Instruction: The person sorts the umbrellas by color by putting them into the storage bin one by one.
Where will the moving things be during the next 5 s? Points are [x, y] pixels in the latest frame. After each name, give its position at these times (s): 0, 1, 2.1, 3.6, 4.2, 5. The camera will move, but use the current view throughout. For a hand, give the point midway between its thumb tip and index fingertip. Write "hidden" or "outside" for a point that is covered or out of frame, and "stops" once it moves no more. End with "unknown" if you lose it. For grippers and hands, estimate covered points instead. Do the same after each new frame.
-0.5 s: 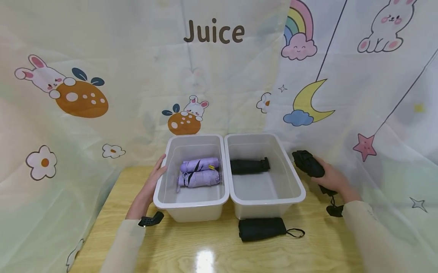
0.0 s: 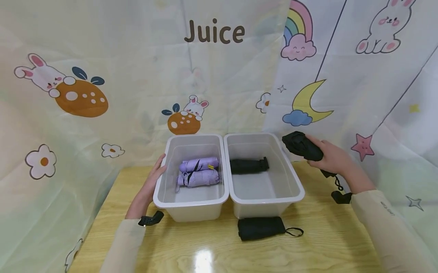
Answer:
black folded umbrella with loose fabric: [306, 148] [254, 156] [249, 172] [250, 178] stops
right hand: [310, 150] [261, 155] [249, 173] [252, 175] [253, 170] [254, 246]

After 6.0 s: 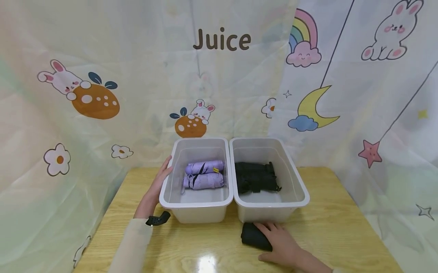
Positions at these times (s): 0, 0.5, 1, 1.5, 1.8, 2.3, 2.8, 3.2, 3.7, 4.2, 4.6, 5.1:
black folded umbrella in sleeve: [261, 238] [260, 240] [265, 239] [274, 185] [269, 163] [262, 151] [256, 155] [253, 159] [253, 163] [252, 167] stops
right hand: [257, 240] [254, 240] [259, 242] [271, 189] [266, 166] [259, 153] [252, 156] [250, 159] [249, 164] stops

